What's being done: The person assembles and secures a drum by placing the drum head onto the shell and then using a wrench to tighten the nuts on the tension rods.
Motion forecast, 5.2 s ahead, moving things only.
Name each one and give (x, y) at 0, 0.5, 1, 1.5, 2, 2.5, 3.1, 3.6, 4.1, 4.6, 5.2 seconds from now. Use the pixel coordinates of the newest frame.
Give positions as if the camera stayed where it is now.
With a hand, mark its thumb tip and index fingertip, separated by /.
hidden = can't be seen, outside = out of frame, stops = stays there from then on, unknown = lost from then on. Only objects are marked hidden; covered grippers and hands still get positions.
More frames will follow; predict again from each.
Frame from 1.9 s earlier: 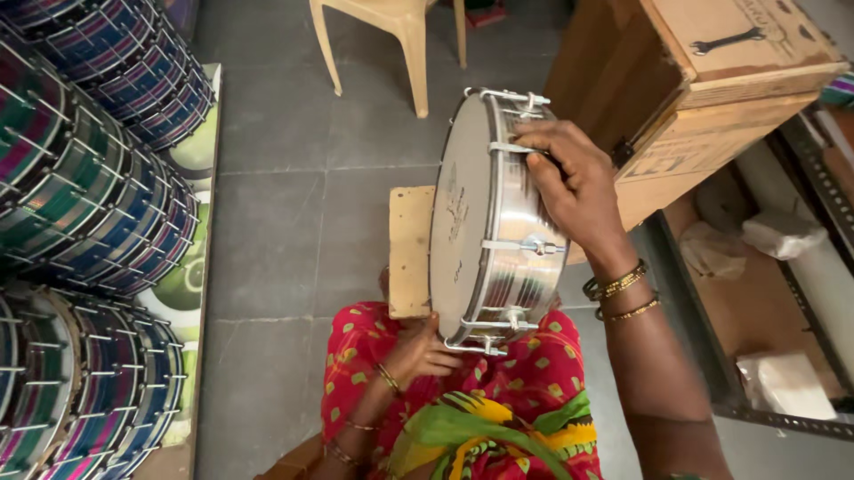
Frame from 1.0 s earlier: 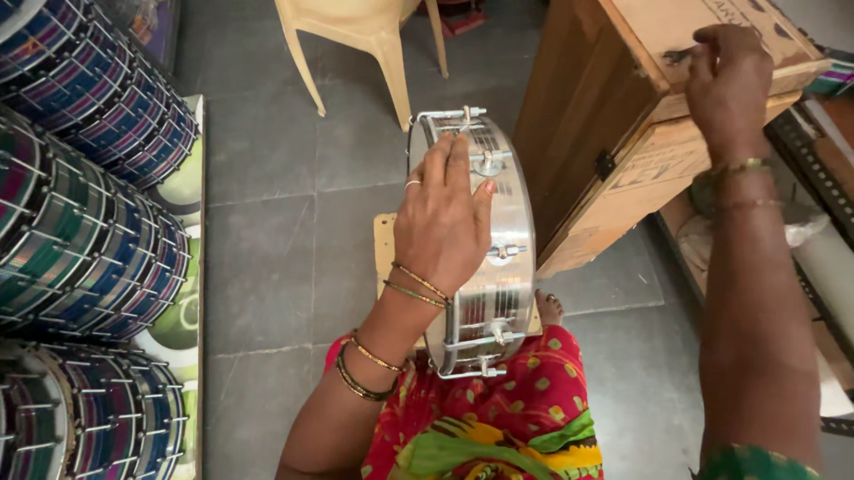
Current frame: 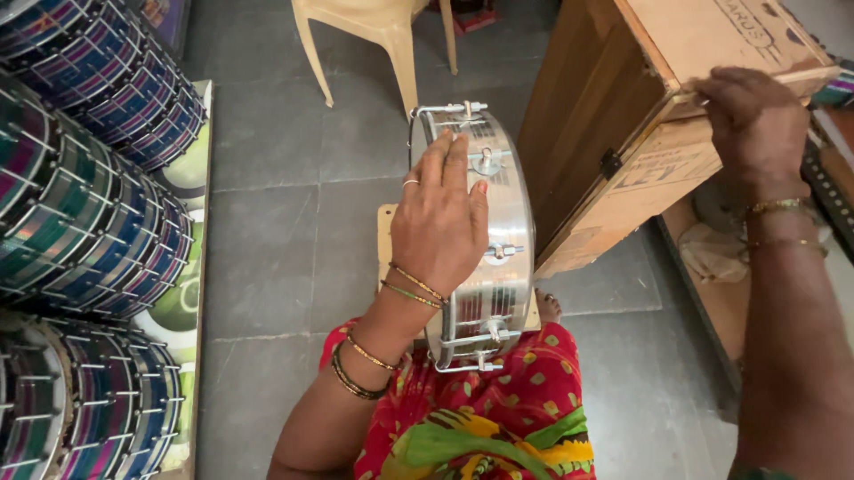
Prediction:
silver metal drum: (475, 240) (465, 236) (462, 247) (453, 241) (451, 237) (454, 236) (451, 235) (458, 237) (458, 239) (459, 234) (463, 232)
steel open-ended wrench: (707, 91) (657, 114) (562, 164) (509, 172) (496, 170) (568, 197) (492, 170) (534, 270) (496, 166) (481, 233) (510, 161)
hooked metal tension rod: (496, 252) (496, 252) (472, 231) stops
small metal nut: (508, 251) (508, 251) (508, 251) (493, 229) (498, 234) (501, 233) (503, 238) (497, 230) (507, 238) (499, 238) (498, 231)
left hand: (482, 187)/(460, 135) (470, 200)/(457, 153) (471, 235)/(460, 226) (476, 240)/(461, 228) (476, 244)/(461, 236) (475, 240)/(460, 228) (478, 247)/(460, 234) (468, 237)/(454, 230) stops
right hand: (709, 93)/(705, 89) (686, 87)/(684, 95) (599, 129)/(603, 106) (543, 133)/(538, 120) (527, 166)/(531, 152) (640, 180)/(609, 216) (512, 138)/(509, 131) (567, 310)/(559, 288) (512, 117)/(503, 111) (500, 265)/(502, 244) (530, 114)/(523, 100)

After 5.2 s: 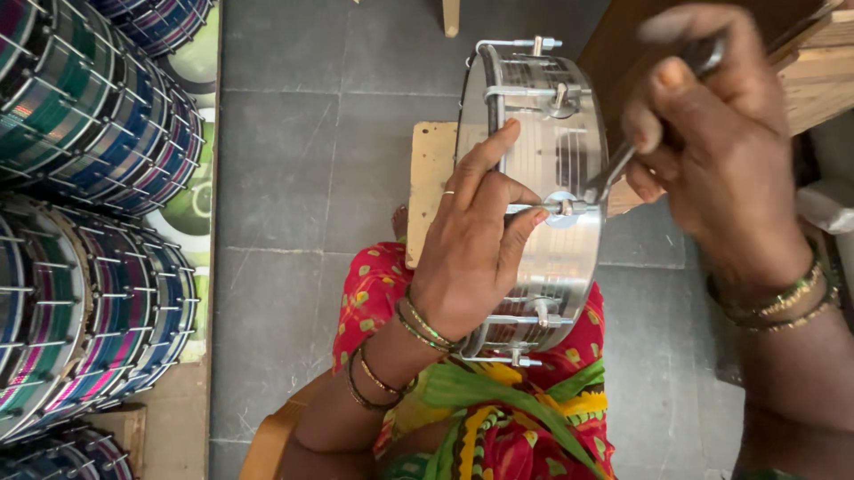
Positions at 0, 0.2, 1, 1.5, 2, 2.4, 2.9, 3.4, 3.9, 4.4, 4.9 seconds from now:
steel open-ended wrench: (651, 128) (614, 127) (617, 143) (692, 286) (649, 163) (710, 260) (633, 231) (701, 161) (642, 232) (643, 140) (651, 294)
small metal nut: (579, 207) (581, 210) (583, 217) (587, 214) (582, 215) (586, 213) (587, 217) (590, 220) stops
left hand: (541, 214)/(522, 201) (547, 215)/(528, 201) (550, 221)/(533, 204) (548, 220)/(534, 203) (544, 219)/(530, 205) (546, 217)/(531, 203) (544, 222)/(536, 206) (551, 224)/(538, 208) (555, 228)/(539, 202) (557, 227)/(542, 204) (555, 226)/(542, 177)
right hand: (665, 61)/(654, 38) (612, 71)/(597, 57) (610, 86)/(597, 77) (669, 335)/(641, 319) (652, 132)/(654, 108) (806, 283)/(718, 229) (626, 217)/(619, 214) (749, 139)/(721, 129) (660, 240)/(673, 217) (661, 73)/(648, 57) (633, 325)/(644, 317)

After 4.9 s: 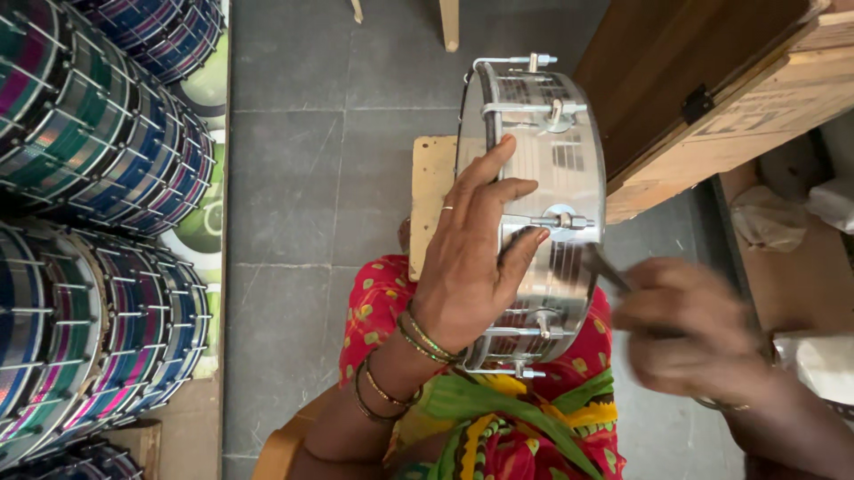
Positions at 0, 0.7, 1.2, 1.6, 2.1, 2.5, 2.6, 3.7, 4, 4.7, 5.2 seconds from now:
silver metal drum: (531, 215) (532, 214) (532, 218) (532, 217) (531, 216) (530, 216) (531, 216) (530, 232) (525, 232) stops
steel open-ended wrench: (638, 296) (610, 245) (646, 163) (657, 151) (595, 269) (704, 252) (695, 234) (618, 243) (618, 236) (617, 237) (603, 238)
hooked metal tension rod: (538, 221) (538, 220) (540, 220) (538, 221) (538, 219) (536, 218) (536, 218) (533, 216) (532, 219) (527, 214) (527, 204)
small metal nut: (578, 223) (578, 220) (581, 221) (579, 221) (576, 219) (578, 219) (578, 219) (573, 215) (571, 213) (569, 208) (567, 196)
left hand: (540, 232)/(525, 185) (539, 233)/(527, 203) (546, 234)/(529, 202) (543, 235)/(530, 207) (537, 234)/(523, 203) (526, 262)/(468, 195) (524, 261)/(474, 198) (516, 252)/(462, 200) (510, 254)/(476, 210) (511, 250)/(455, 198) (514, 237)/(469, 188)
right hand: (621, 327)/(632, 319) (597, 259)/(592, 269) (667, 136)/(670, 103) (664, 102)/(662, 62) (592, 301)/(595, 303) (713, 234)/(709, 213) (671, 221)/(666, 206) (570, 226)/(578, 204) (580, 220)/(577, 194) (576, 223)/(580, 197) (570, 221)/(574, 180)

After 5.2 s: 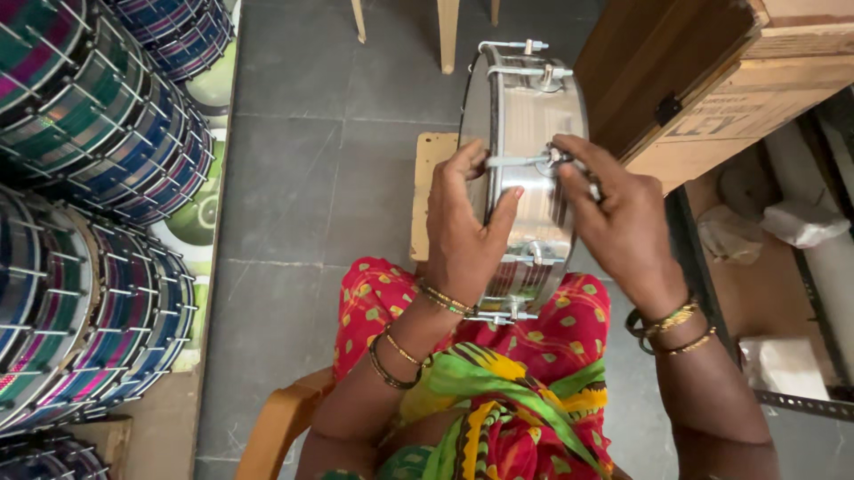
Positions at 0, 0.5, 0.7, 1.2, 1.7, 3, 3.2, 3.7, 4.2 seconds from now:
silver metal drum: (523, 183) (521, 186) (519, 183) (524, 166) (522, 151) (527, 164) stops
steel open-ended wrench: (594, 189) (588, 201) (587, 221) hidden hidden hidden hidden hidden hidden
small metal nut: (562, 156) (559, 163) (559, 165) (557, 171) (557, 171) (563, 169) (567, 169) (568, 172) (575, 174)
left hand: (515, 190)/(477, 143) (519, 190)/(477, 134) (515, 191)/(478, 140) (513, 189)/(479, 142) (504, 193)/(468, 147) (490, 171)/(492, 150) stops
right hand: (565, 175)/(569, 138) (564, 175)/(569, 135) (564, 197)/(570, 152) (587, 167)/(570, 170) (538, 185)/(531, 181) (571, 168)/(566, 136) (572, 169)/(571, 139) (582, 167)/(571, 139) (577, 169)/(581, 144)

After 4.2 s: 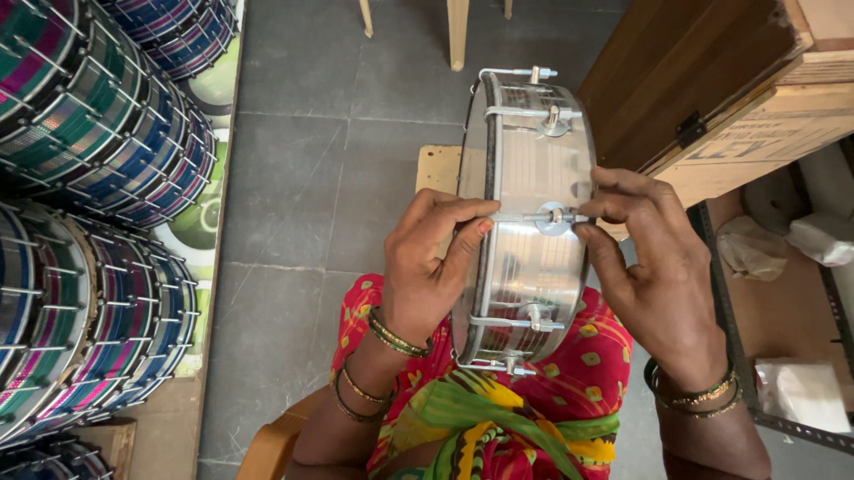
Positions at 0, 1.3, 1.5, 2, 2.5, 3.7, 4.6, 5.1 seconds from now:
left hand: (486, 223)/(489, 203) (489, 223)/(492, 203) (489, 224)/(493, 203) (487, 222)/(490, 202) (487, 221)/(487, 202) (531, 240)/(520, 213) (522, 230)/(514, 213) (525, 225)/(511, 203)

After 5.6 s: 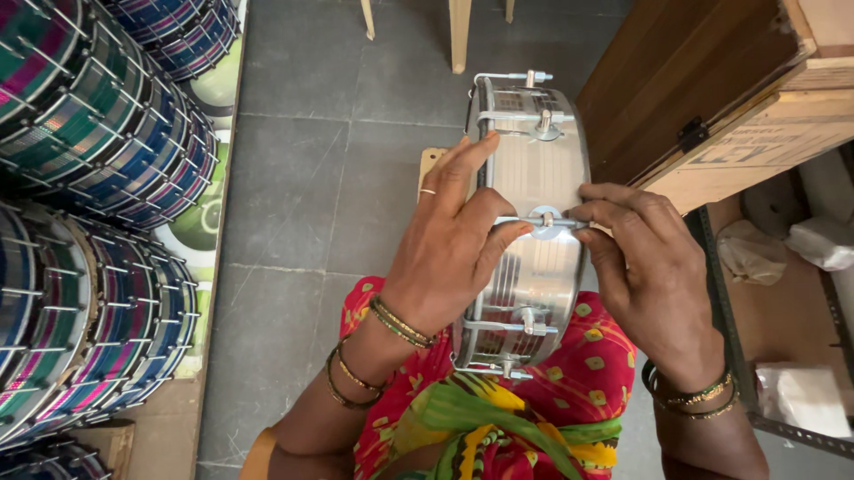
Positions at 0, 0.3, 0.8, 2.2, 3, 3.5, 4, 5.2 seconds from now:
silver metal drum: (524, 224) (523, 227) (522, 226) (521, 229) (546, 225) (538, 232) (539, 210) (548, 213)
hooked metal tension rod: (531, 220) (527, 221) (528, 221) (499, 205) (651, 123) hidden hidden hidden
small metal nut: (579, 224) (576, 223) (579, 222) (515, 214) hidden hidden hidden hidden
left hand: (526, 227)/(503, 216) (518, 220)/(499, 209) (520, 239)/(493, 217) (505, 200)/(494, 197) (572, 210)/(563, 154) (538, 202)/(545, 175) (522, 191)/(534, 170) (527, 187)/(536, 158)
right hand: (583, 231)/(582, 211) (582, 231)/(580, 212) (581, 230)/(581, 210) (517, 224)/(518, 200) (656, 135)/(688, 112) unknown

